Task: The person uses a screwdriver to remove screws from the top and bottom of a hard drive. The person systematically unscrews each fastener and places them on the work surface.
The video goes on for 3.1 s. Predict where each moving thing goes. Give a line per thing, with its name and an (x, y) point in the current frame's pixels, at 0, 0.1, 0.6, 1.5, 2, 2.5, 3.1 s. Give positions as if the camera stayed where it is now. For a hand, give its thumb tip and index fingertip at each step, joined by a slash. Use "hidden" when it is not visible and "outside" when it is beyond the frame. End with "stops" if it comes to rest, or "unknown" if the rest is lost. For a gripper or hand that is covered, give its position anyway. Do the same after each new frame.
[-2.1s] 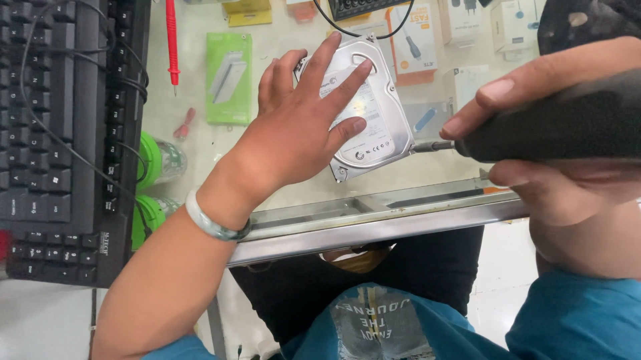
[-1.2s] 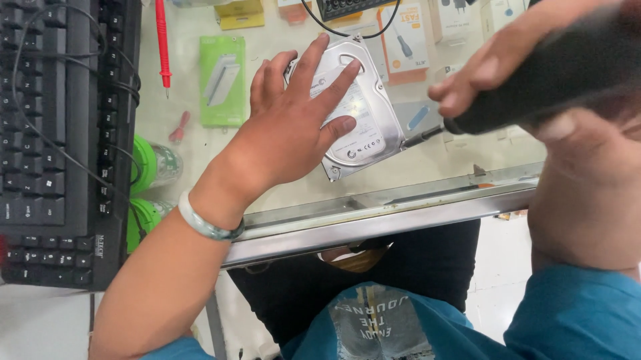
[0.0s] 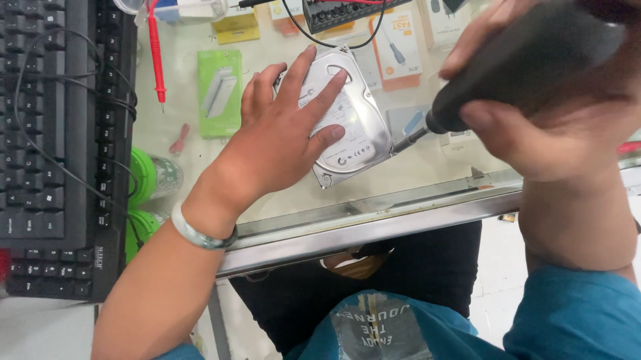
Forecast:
black-handled screwdriver: (516, 65) (527, 80) (559, 41) (339, 27) (336, 35) stops
silver hard drive: (338, 117) (337, 117) (342, 119) (356, 160) stops
left hand: (336, 129)/(342, 80) (336, 129)/(341, 81) (342, 134)/(333, 51) (314, 92)/(333, 70) (321, 97)/(335, 90) (317, 94)/(323, 92) (317, 98)/(333, 93)
right hand: (473, 113)/(503, 35) (500, 115)/(477, 56) (617, 43)/outside (340, 26)/outside (330, 41)/outside (306, 45)/outside (322, 48)/outside

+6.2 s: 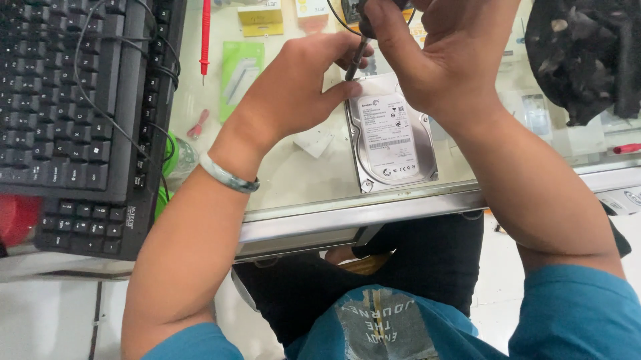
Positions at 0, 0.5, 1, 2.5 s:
black-handled screwdriver: hidden hidden (386, 7) outside
left hand: (353, 89)/(358, 59) (338, 79)/(333, 86) (334, 82)/(346, 68) (335, 83)/(350, 53)

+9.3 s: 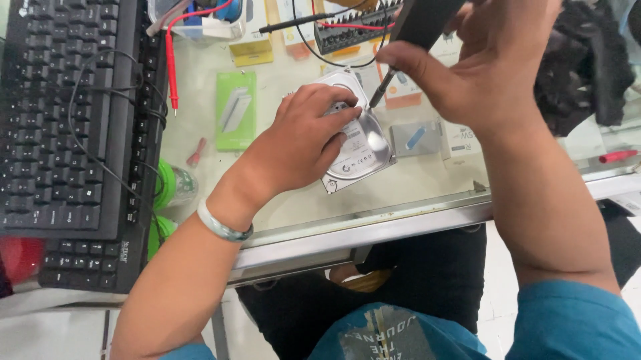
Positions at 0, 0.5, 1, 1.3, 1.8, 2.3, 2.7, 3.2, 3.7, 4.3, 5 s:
black-handled screwdriver: (419, 25) (423, 6) (421, 20) (416, 35) (401, 38) (425, 18) outside (415, 1) outside outside (427, 10)
left hand: (340, 133)/(357, 116) (339, 135)/(358, 115) (382, 108)/(393, 70) (368, 101)/(387, 90) (374, 98)/(386, 83) (376, 101)/(387, 82) (367, 104)/(386, 79) (371, 102)/(385, 80) (367, 110)/(381, 77) (365, 107)/(391, 55) (364, 110)/(379, 63)
right hand: (388, 56)/outside (385, 62)/outside (398, 58)/outside (382, 82)/outside (389, 69)/outside (392, 55)/outside (423, 37)/outside (402, 48)/outside (417, 33)/outside (411, 34)/outside (410, 54)/outside

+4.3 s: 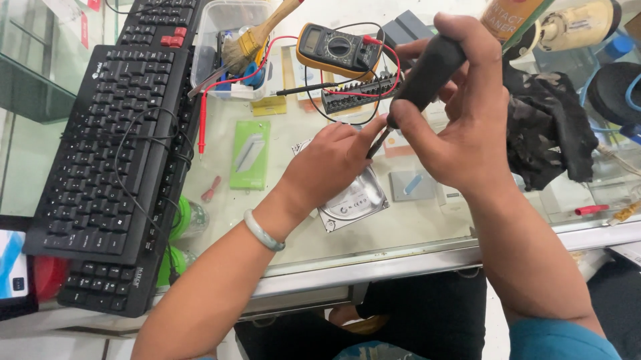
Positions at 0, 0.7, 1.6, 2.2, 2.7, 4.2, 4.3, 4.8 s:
black-handled screwdriver: (421, 85) (402, 92) (407, 89) (475, 74) (472, 88) (406, 106) (408, 112) (392, 135)
left hand: (364, 156)/(384, 117) (363, 159)/(375, 122) (359, 160)/(378, 105) (360, 148)/(376, 103) (244, 122)/(246, 77) (247, 126)/(251, 69) (246, 125)/(250, 67) (257, 114)/(257, 83)
right hand: (393, 107)/(443, 25) (394, 120)/(432, 41) (382, 116)/(431, 37) (447, 92)/(526, 3) (449, 101)/(521, 17) (384, 126)/(474, 59) (391, 132)/(481, 75) (385, 161)/(453, 119)

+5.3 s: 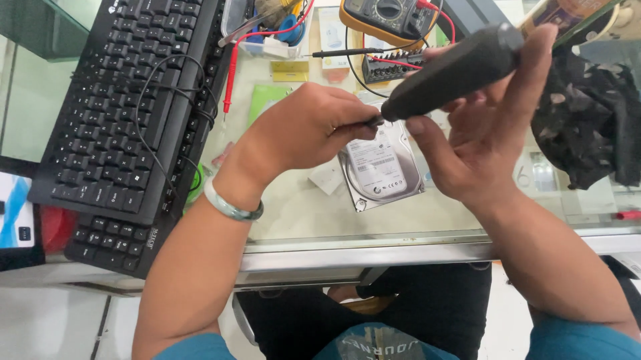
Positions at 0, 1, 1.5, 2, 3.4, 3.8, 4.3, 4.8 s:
black-handled screwdriver: (441, 80) (422, 80) (416, 77) (410, 76) (406, 86) (405, 86) (403, 84) (358, 93)
left hand: (372, 132)/(377, 129) (359, 136)/(372, 142) (355, 137)/(367, 145) (354, 136)/(367, 148) (351, 143)/(364, 156) (348, 142)/(362, 155) (350, 142)/(362, 154) (339, 144)/(352, 153)
right hand: (417, 122)/(548, 48) (391, 129)/(490, 62) (392, 129)/(480, 65) (397, 128)/(465, 65) (390, 138)/(458, 75) (388, 139)/(453, 76) (387, 134)/(454, 75) (335, 135)/(419, 67)

